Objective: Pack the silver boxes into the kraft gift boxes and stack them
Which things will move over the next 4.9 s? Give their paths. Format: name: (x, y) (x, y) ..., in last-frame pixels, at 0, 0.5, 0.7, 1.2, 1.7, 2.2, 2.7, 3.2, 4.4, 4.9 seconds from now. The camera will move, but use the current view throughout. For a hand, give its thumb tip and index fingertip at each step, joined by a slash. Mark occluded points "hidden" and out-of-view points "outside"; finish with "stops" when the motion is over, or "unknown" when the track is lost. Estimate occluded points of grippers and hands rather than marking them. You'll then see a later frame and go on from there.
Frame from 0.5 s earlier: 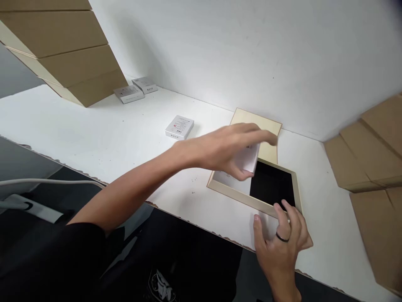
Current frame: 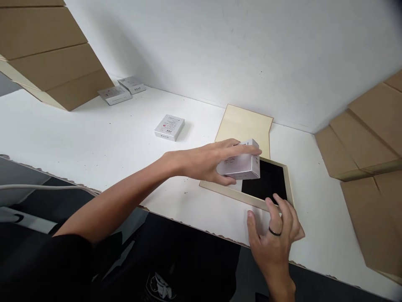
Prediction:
small silver box: (241, 163) (219, 163) (216, 162) (261, 189) (261, 189) (261, 189) (261, 189) hidden hidden hidden
small silver box: (170, 128) (170, 128) (170, 128) (170, 128) (171, 127) (187, 163) (188, 155) (262, 182) stops
left hand: (234, 183)/(262, 156) (212, 183)/(217, 151) (201, 177)/(207, 149) (260, 165)/(259, 145) (178, 141)/(163, 123) (178, 172)/(182, 145) (178, 162)/(184, 143) (244, 219)/(259, 177) (238, 209)/(246, 174) (230, 203)/(240, 181)
right hand: (251, 210)/(266, 200) (253, 211)/(265, 199) (254, 213)/(280, 202) (258, 222)/(297, 215) (249, 218)/(288, 215) (249, 218)/(290, 213) (250, 219)/(287, 212) (251, 221)/(286, 214) (251, 205)/(250, 189) (252, 204)/(256, 193)

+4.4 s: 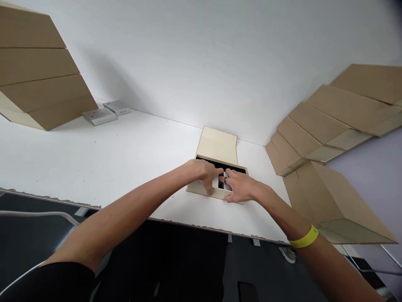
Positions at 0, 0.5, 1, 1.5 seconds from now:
left hand: (216, 200)/(221, 177) (210, 198)/(217, 183) (221, 190)/(220, 171) (212, 137)/(202, 126)
right hand: (225, 200)/(224, 189) (226, 198)/(228, 190) (226, 197)/(223, 184) (223, 199)/(220, 177)

